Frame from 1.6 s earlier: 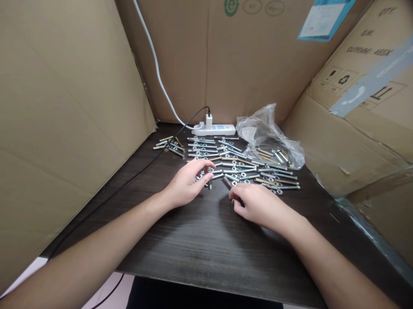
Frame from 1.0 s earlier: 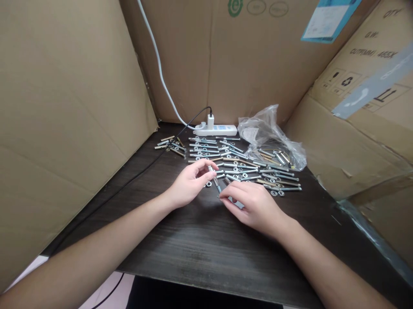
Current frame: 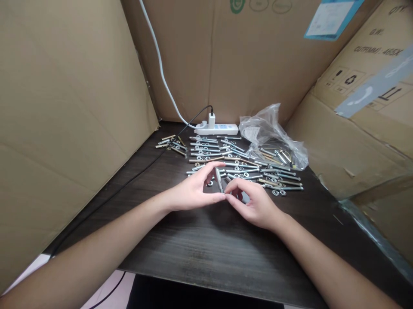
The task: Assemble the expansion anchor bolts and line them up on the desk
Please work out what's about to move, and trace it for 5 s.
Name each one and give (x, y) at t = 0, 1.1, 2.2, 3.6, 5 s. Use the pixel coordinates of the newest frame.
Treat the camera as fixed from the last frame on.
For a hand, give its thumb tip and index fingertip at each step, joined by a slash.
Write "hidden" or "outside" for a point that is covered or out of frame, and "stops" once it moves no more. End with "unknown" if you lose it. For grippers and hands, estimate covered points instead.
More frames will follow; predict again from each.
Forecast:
silver expansion anchor bolt: (219, 180) (219, 189) (216, 182) (215, 182) (219, 185)
small metal washer: hidden hidden (246, 183) (243, 191) (223, 192)
left hand: (225, 196)/(228, 167) (213, 197)/(232, 176) (213, 187)/(219, 182) (212, 187)/(219, 182) (218, 192)/(223, 188)
right hand: (228, 197)/(228, 199) (226, 199)/(223, 199) (246, 182)/(247, 187) (249, 195)/(239, 195) (228, 197)/(223, 196)

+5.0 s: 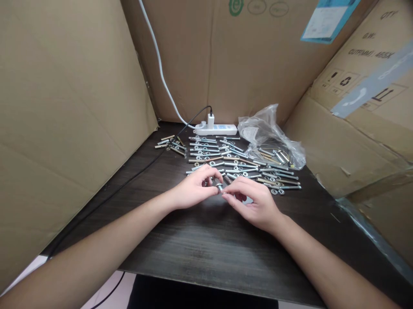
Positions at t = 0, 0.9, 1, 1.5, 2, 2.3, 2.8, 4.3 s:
silver expansion anchor bolt: (218, 185) (219, 187) (220, 189) (221, 193) (221, 195) (212, 181) (217, 185) (219, 195)
silver hex nut: hidden hidden hidden hidden hidden hidden (243, 198) (228, 195)
small metal washer: (222, 191) (222, 188) (222, 189) (222, 192) (222, 192) (214, 179) (219, 184) (225, 195)
left hand: (218, 191)/(223, 187) (224, 193)/(226, 192) (227, 195)/(226, 194) (226, 202)/(230, 208) (226, 196)/(216, 207) (216, 179)/(211, 192) (220, 187)/(206, 196) (222, 198)/(204, 208)
right hand: (227, 196)/(222, 195) (228, 193)/(224, 192) (230, 194)/(224, 193) (231, 197)/(222, 189) (229, 196)/(223, 191) (242, 208)/(241, 201) (246, 204)/(242, 201) (231, 188)/(236, 199)

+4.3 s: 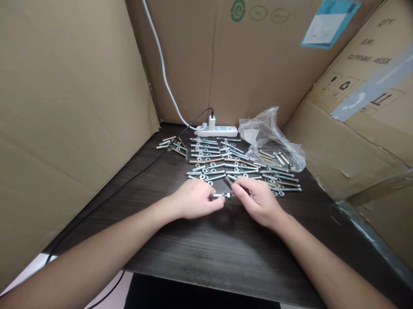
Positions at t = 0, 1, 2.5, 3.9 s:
silver expansion anchor bolt: (220, 196) (217, 194) (227, 178) (282, 158)
silver hex nut: (228, 196) (225, 194) (239, 178) hidden
small metal washer: (226, 196) (223, 194) (237, 178) hidden
left hand: (223, 199)/(205, 209) (223, 197)/(204, 206) (218, 173)/(211, 186) (211, 174)/(210, 180)
right hand: (232, 189)/(237, 200) (226, 192)/(232, 204) (240, 179)/(243, 193) (284, 166)/(284, 164)

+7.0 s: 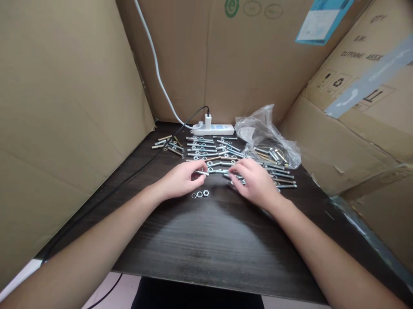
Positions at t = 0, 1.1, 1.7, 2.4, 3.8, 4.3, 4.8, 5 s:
silver expansion anchor bolt: (203, 173) (208, 163) (220, 158) (220, 162) hidden (224, 163) (232, 175) (235, 176)
left hand: (205, 177)/(207, 176) (211, 167)/(213, 163) (211, 161)/(213, 158) (215, 166)/(215, 162) (221, 172)/(223, 168) (218, 166)/(217, 164) (222, 176)/(224, 172) (223, 176)/(223, 173)
right hand: (232, 175)/(230, 175) (230, 171)/(226, 169) (234, 165)/(226, 161) (233, 167)/(226, 163) (223, 171)/(220, 171) (234, 160)/(233, 164) (234, 163)/(227, 171) (237, 164)/(232, 173)

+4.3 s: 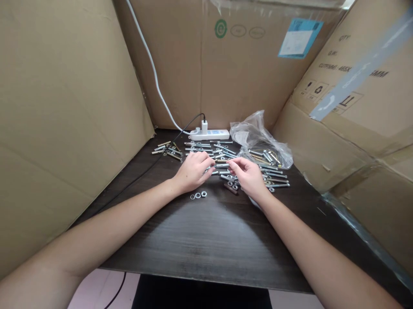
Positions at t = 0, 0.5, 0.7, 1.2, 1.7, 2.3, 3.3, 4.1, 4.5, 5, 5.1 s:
silver expansion anchor bolt: (221, 166) (228, 176) (231, 177) (219, 185) (217, 186) (220, 189) (219, 191) (216, 188) stops
silver flat washer: (198, 195) (198, 195) (198, 195) (198, 195) (199, 192) (208, 188) (210, 189) (211, 189) (211, 186) hidden hidden
left hand: (214, 169)/(213, 167) (218, 177)/(220, 174) (219, 177)/(219, 174) (195, 197)/(198, 195) (198, 196)/(197, 196) (208, 188)/(207, 190) (209, 188)/(211, 197) (211, 190)/(214, 195) (209, 186)/(204, 190) (193, 199)/(195, 200) (192, 199)/(193, 200)
right hand: (229, 162)/(228, 165) (228, 165)/(223, 172) (230, 165)/(226, 174) (213, 180)/(215, 184) (213, 181)/(214, 187) (215, 181)/(214, 188) (212, 184)/(214, 197) (215, 185)/(206, 188) (215, 183)/(205, 187) (213, 184)/(206, 190) (214, 182)/(207, 189)

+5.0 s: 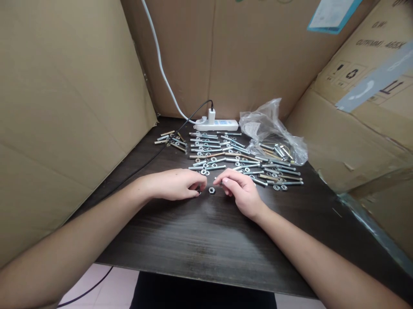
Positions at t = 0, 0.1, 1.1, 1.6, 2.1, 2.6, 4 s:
thin split lock washer: (199, 191) (199, 191) (212, 187) (213, 188) (213, 187) (215, 186) (218, 180)
left hand: (198, 194)/(201, 195) (198, 194)/(199, 195) (212, 192)/(211, 188) (217, 194)/(215, 191) (215, 188)/(217, 185) (218, 190)/(218, 188) (217, 186)/(216, 184)
right hand: (222, 179)/(214, 186) (224, 178)/(215, 185) (221, 184)/(212, 194) (220, 185)/(214, 198) (218, 184)/(215, 193) (215, 187)/(210, 187) (231, 166)/(221, 183)

